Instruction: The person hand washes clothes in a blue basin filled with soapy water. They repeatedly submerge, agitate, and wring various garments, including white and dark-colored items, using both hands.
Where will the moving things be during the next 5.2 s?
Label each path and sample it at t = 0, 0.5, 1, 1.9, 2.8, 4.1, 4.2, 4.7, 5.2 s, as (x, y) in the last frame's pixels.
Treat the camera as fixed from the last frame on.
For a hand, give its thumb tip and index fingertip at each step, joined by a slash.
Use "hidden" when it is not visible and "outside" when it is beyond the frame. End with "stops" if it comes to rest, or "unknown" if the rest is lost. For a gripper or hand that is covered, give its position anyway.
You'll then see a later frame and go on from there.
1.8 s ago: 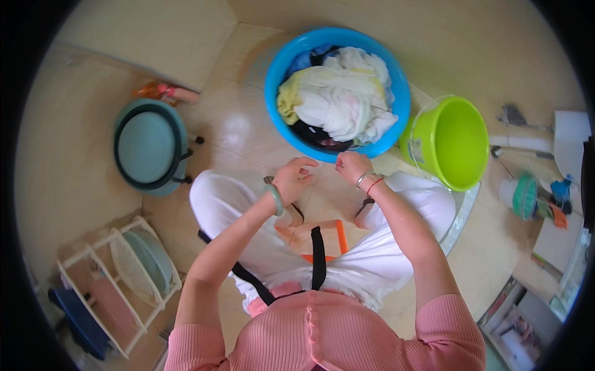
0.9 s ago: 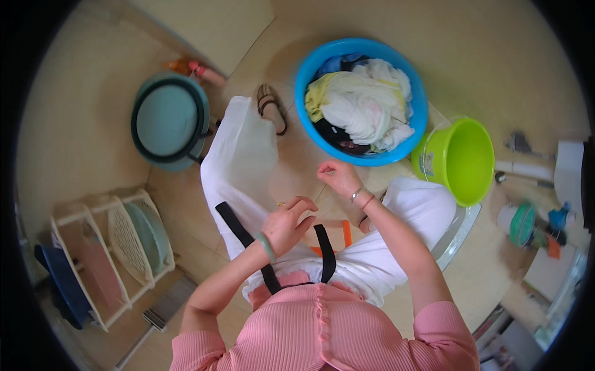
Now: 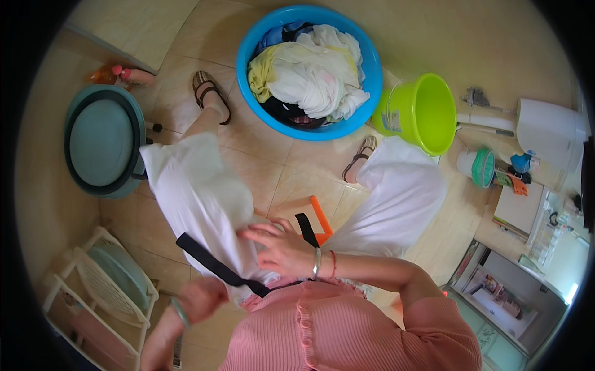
blue plastic basin: (310, 73) (310, 73) (310, 73) (306, 77) (301, 114) stops
bundle of mixed clothes: (308, 76) (308, 76) (308, 76) (306, 77) (303, 110) (300, 122) (300, 121) (304, 117) (304, 118)
left hand: (224, 300)/(223, 296) (388, 202)/(383, 196) (373, 273)/(373, 270) (276, 131)/(291, 125) (296, 124)/(303, 92) (295, 137)/(291, 137) (295, 135)/(288, 136) (299, 90)/(300, 64) (299, 106)/(286, 86)
right hand: (265, 266)/(269, 264) (439, 197)/(445, 196) (413, 273)/(416, 270) (314, 139)/(309, 129) (315, 99)/(314, 74) (300, 140)/(300, 144) (299, 138)/(299, 143) (319, 92)/(328, 76) (309, 103)/(314, 93)

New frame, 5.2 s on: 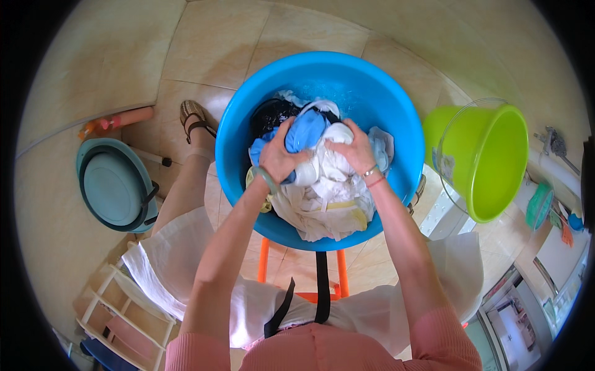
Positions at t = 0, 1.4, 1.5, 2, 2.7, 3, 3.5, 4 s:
pale pink garment: (379, 150) (379, 150) (379, 150) (378, 123) (361, 183) (378, 235) (307, 199) (317, 161)
left hand: (310, 154)/(294, 119) (294, 187)/(292, 185) (291, 170)/(288, 169) (314, 125)/(314, 109) (325, 134)/(320, 122) (342, 126)/(351, 120) (303, 127)/(296, 113) (294, 140)/(300, 113)
right hand: (326, 144)/(337, 124) (319, 193)/(326, 177) (318, 178)/(326, 168) (370, 119)/(369, 113) (383, 148)/(380, 149) (441, 171)/(425, 159) (407, 145)/(409, 131) (381, 136)/(382, 128)

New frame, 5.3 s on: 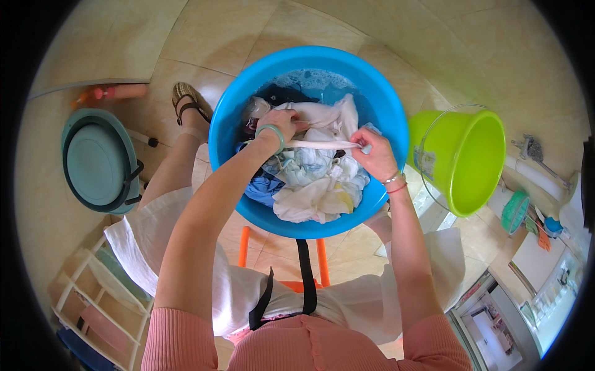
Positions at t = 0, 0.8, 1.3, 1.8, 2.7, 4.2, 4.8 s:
pale pink garment: (325, 122) (333, 115) (313, 101) (313, 102) (323, 113) (321, 115) (322, 152)
left hand: (304, 123)/(296, 120) (296, 98)/(288, 94) (282, 94)/(268, 87) (267, 83)/(270, 86) (321, 104)/(332, 103) (297, 112)/(286, 102) (314, 142)/(329, 140)
right hand: (353, 148)/(353, 144) (379, 112)/(375, 110) (333, 105)/(359, 96) (371, 112)/(364, 115) (328, 137)/(337, 131) (344, 109)/(351, 115) (317, 165)/(324, 161)

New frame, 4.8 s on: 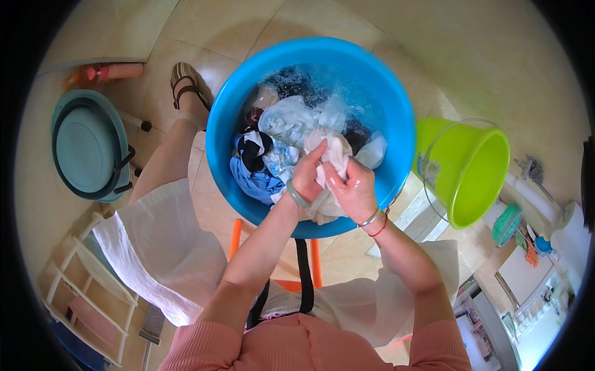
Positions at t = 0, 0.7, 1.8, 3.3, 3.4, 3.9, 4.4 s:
left hand: (320, 141)/(336, 140) (316, 152)/(331, 146) (310, 146)/(328, 140) (312, 139)/(327, 136) (313, 148)/(327, 143) (303, 151)/(324, 148) (305, 148)/(326, 147)
right hand: (325, 168)/(332, 164) (324, 124)/(332, 132) (321, 118)/(328, 126) (311, 167)/(321, 169) (309, 155)/(319, 161) stops

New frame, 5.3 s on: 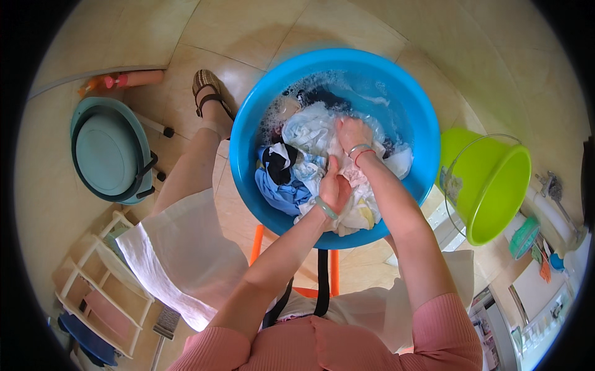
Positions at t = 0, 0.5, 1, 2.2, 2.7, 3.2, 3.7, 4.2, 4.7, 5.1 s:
pale pink garment: (346, 160) (344, 165) (352, 118) (349, 148) (344, 125) (352, 129) (349, 135) (338, 109) (348, 131) (342, 142)
left hand: (330, 154)/(349, 148) (325, 153)/(344, 148) (342, 116)/(337, 103) (338, 118)/(348, 120) (324, 99)/(325, 94) (337, 104)/(360, 117) (332, 109)/(340, 108) (322, 93)/(331, 93) (327, 105)/(350, 111) (327, 110)/(340, 110)
right hand: (337, 121)/(342, 128) (332, 138)/(337, 144) (374, 115)/(384, 112) (352, 116)/(357, 123) (359, 112)/(363, 109) (301, 173)/(319, 168) (361, 105)/(361, 109) (353, 109)/(355, 106) (299, 157)/(316, 159) (346, 107)/(347, 111)

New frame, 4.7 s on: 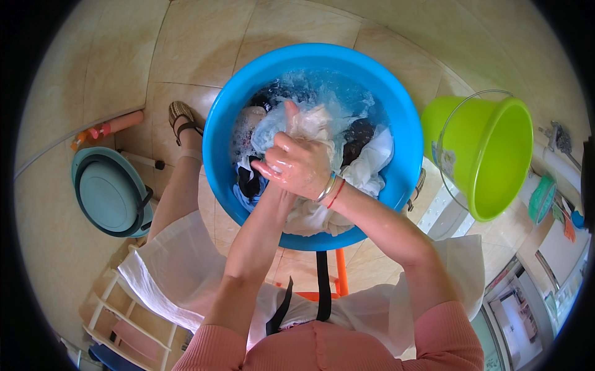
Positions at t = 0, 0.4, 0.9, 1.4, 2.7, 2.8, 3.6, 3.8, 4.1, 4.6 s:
pale pink garment: (314, 130) (316, 142) (315, 113) (305, 130) (314, 136) (314, 135) (321, 112) (325, 107) (318, 120) (356, 180)
left hand: (292, 108)/(318, 108) (294, 113)/(307, 110) (291, 103)/(291, 97) (283, 103)/(308, 112) (290, 103)/(321, 109) (291, 106)/(321, 113) (312, 114)/(299, 93) (308, 105)/(304, 93) (303, 112)/(326, 113) (339, 172)/(354, 165)
right hand: (265, 168)/(281, 166) (311, 105)/(314, 109) (331, 101)/(339, 102) (264, 187)/(279, 181) (266, 195)/(282, 189) (264, 196)/(281, 190) (334, 111)/(347, 104) (332, 106)/(343, 101) (315, 161)/(321, 152) (374, 156)/(354, 131)

